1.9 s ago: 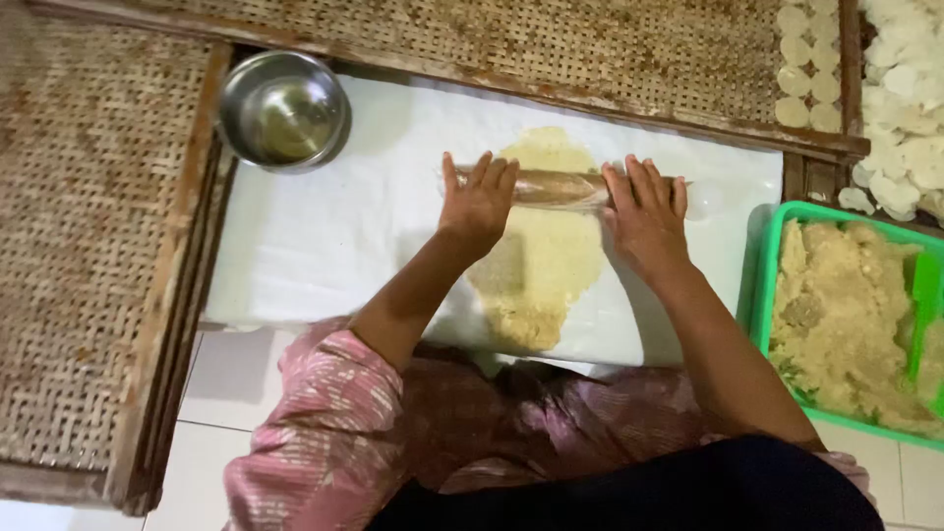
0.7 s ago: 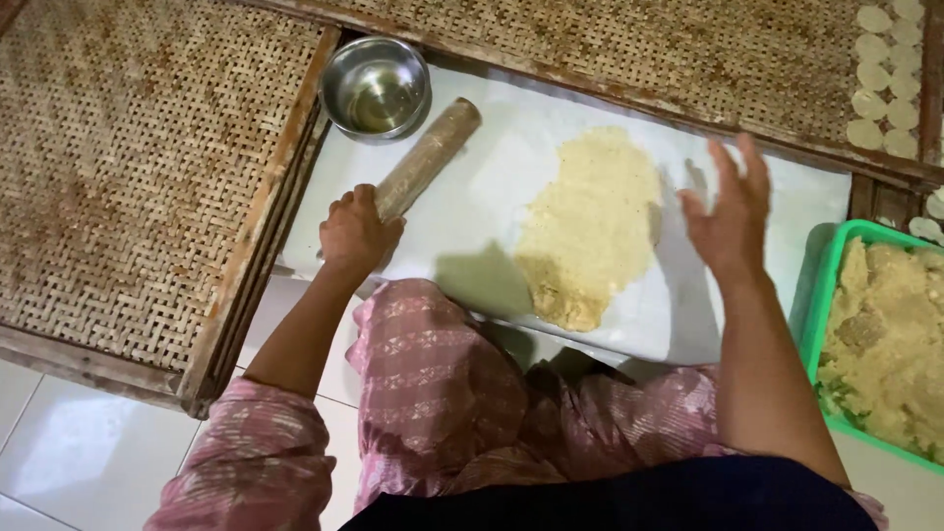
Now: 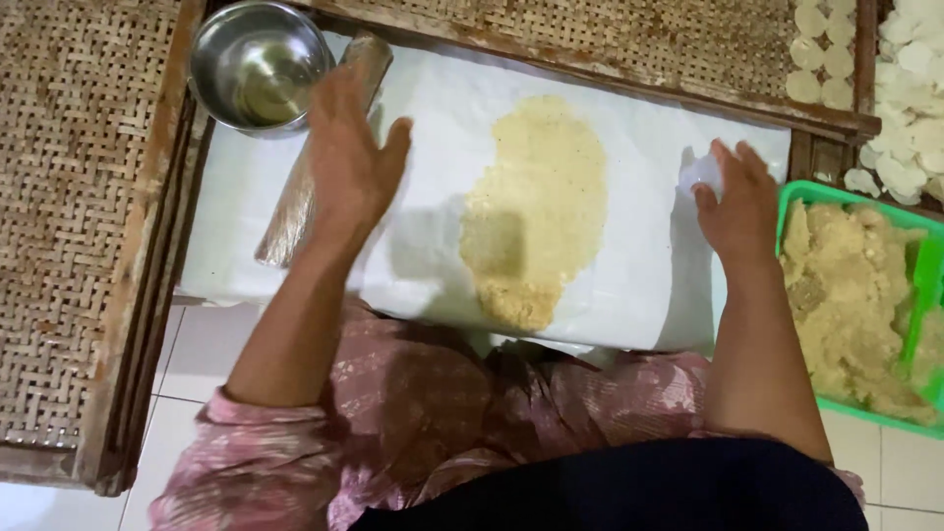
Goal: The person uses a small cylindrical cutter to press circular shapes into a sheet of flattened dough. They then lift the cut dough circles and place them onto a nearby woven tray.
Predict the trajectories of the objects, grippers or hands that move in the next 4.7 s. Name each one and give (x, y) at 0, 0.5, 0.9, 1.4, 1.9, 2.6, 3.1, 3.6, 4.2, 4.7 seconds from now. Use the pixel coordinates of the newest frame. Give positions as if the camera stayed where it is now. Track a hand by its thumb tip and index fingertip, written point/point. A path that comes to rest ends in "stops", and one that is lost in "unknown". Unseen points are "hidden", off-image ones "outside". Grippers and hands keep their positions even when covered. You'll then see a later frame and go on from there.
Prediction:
small translucent white cylindrical cutter: (701, 178) (623, 159) (484, 119) (476, 122) (479, 122) (482, 117) (464, 120) (486, 115) (534, 118) (532, 123)
left hand: (403, 125)/(362, 61) (347, 92)/(339, 81) (353, 103)/(340, 78) (365, 103)/(357, 77) (370, 105)/(362, 76) (375, 104)/(365, 77) (375, 106)/(369, 82) (381, 106)/(375, 79) stops
right hand: (702, 192)/(716, 146) (657, 189)/(663, 143) (554, 149)/(531, 105) (529, 134)/(525, 112) (540, 138)/(521, 111) (536, 143)/(545, 111) (547, 141)/(498, 119) (525, 143)/(544, 98) (594, 149)/(567, 106) (588, 153)/(561, 113)

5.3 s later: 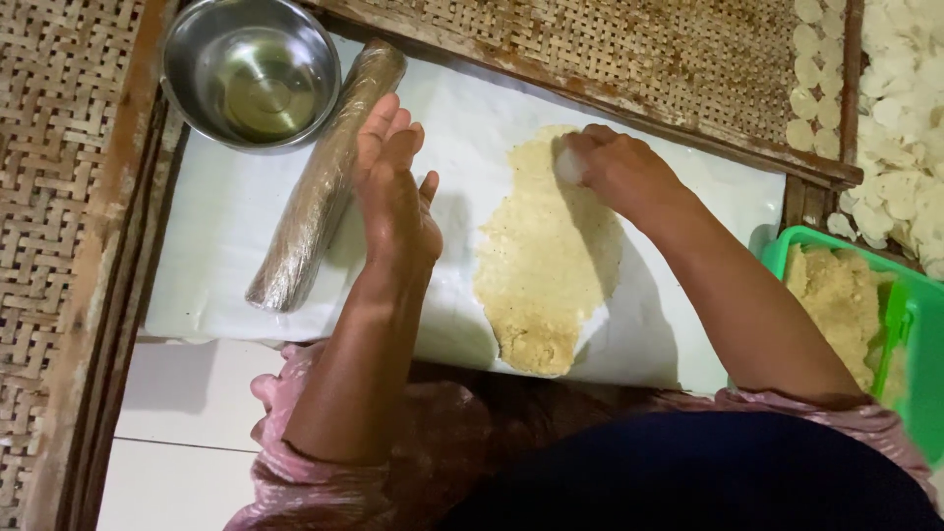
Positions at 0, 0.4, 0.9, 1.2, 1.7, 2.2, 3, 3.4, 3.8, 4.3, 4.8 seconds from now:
small translucent white cylindrical cutter: (574, 164) (578, 157) (576, 164) (573, 156) (573, 158) (661, 159) (607, 182) stops
right hand: (582, 181)/(563, 144) (578, 175)/(587, 134) (596, 180)/(565, 145) (577, 174)/(577, 134) (584, 176)/(571, 132) (664, 177)/(672, 128) (619, 197)/(600, 158) (611, 196)/(608, 162) (603, 195)/(603, 159) (618, 202)/(591, 163) (602, 198)/(615, 163)

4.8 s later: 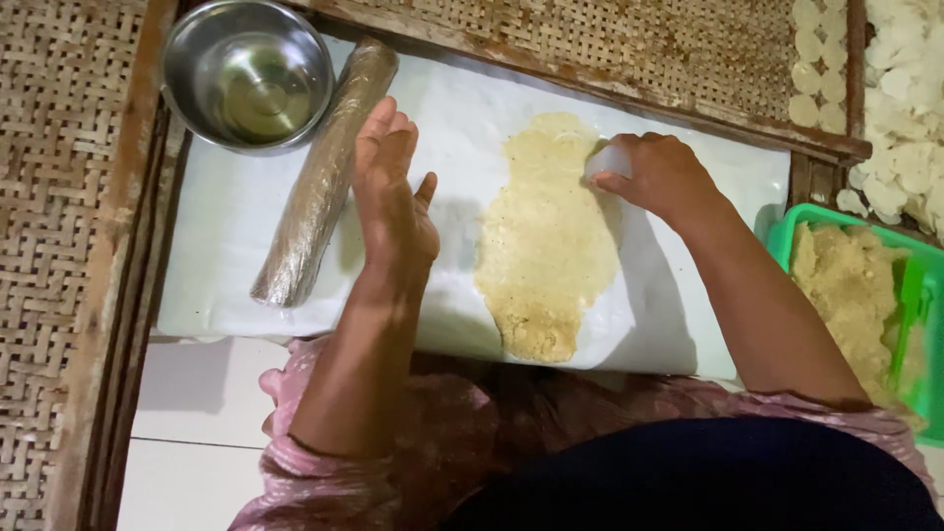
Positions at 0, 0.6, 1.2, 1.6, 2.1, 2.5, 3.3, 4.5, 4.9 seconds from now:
small translucent white cylindrical cutter: (606, 167) (530, 186) (522, 186) (520, 185) (524, 185) (518, 184) (559, 154) (565, 189) (559, 191)
left hand: (405, 131)/(395, 98) (401, 135)/(394, 101) (407, 135)/(399, 102) (409, 138)/(400, 104) (412, 138)/(405, 105) (412, 141)/(403, 105) (418, 143)/(410, 109) stops
right hand: (602, 184)/(614, 147) (542, 204)/(521, 157) (528, 206)/(518, 157) (530, 207)/(520, 157) (543, 207)/(505, 153) (529, 199)/(512, 165) (560, 177)/(561, 129) (575, 213)/(566, 159) (570, 211)/(563, 160)

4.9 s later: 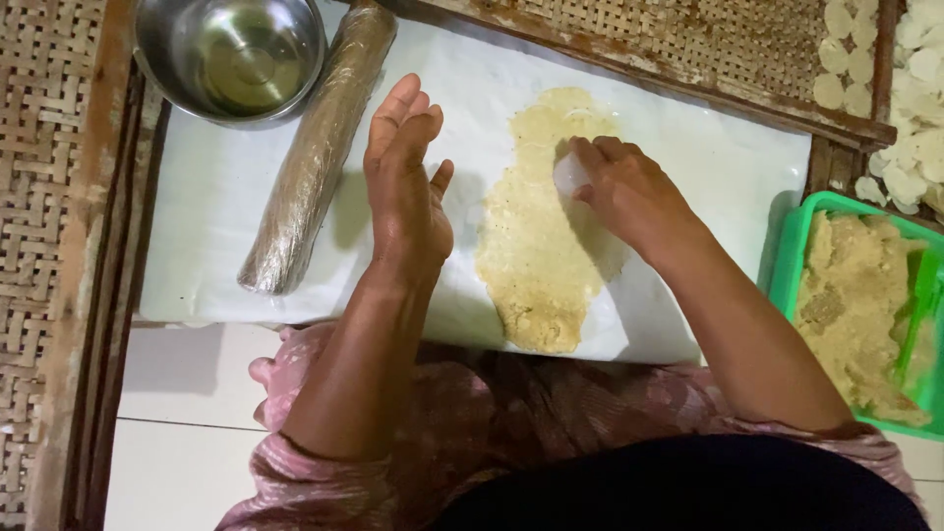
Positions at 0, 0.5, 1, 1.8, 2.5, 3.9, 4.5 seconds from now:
small translucent white cylindrical cutter: (571, 176) (568, 174) (574, 180) (564, 177) (567, 172) (668, 180) (609, 190)
right hand: (581, 197)/(577, 142) (574, 193)/(587, 147) (585, 204)/(573, 136) (567, 197)/(569, 148) (563, 191)/(569, 158) (672, 205)/(676, 150) (616, 214)/(610, 162)

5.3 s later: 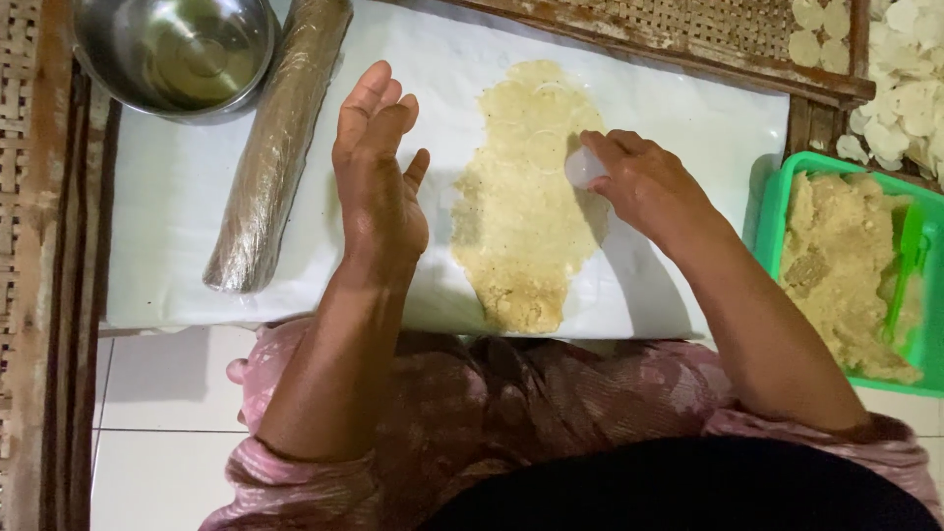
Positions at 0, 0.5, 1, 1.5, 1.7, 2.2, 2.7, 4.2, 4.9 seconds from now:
small translucent white cylindrical cutter: (584, 167) (582, 166) (582, 170) (587, 174) (584, 176) (582, 171) (585, 173) (482, 196) (487, 191)
right hand: (597, 189)/(587, 135) (590, 186)/(592, 146) (593, 190)/(593, 148) (590, 177)/(607, 108) (610, 201)/(570, 164) (588, 191)/(594, 147) (601, 197)/(586, 146) (496, 216)/(479, 164) (485, 217)/(496, 157)

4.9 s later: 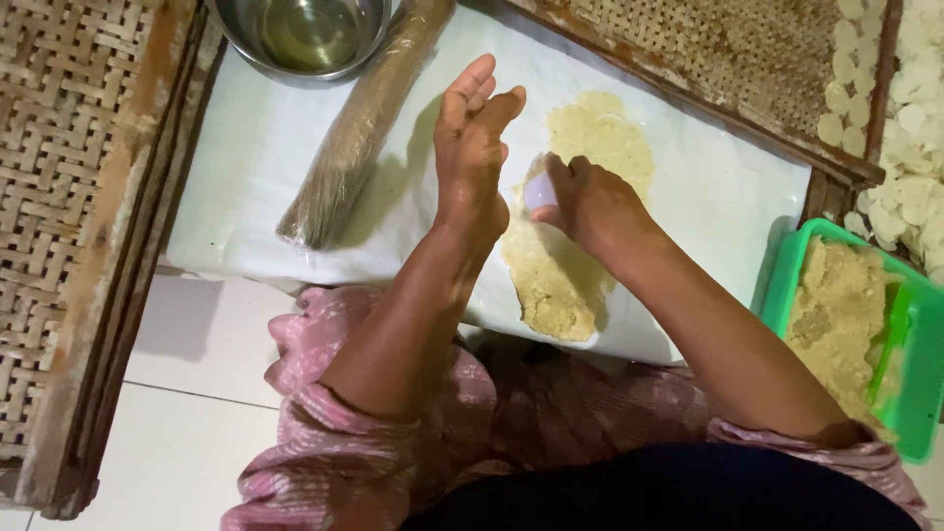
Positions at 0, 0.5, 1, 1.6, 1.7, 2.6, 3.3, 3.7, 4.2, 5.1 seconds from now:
small translucent white cylindrical cutter: (540, 192) (547, 193) (546, 192) (553, 190) (550, 195) (640, 177) (588, 209) (578, 207) stops
right hand: (536, 215)/(553, 162) (562, 213)/(535, 176) (563, 214)/(537, 170) (538, 217)/(563, 147) (552, 222)/(545, 153) (643, 201)/(644, 146) (592, 234)/(581, 182) (581, 229)/(591, 181) (572, 219)/(595, 184) (582, 229)/(579, 179)

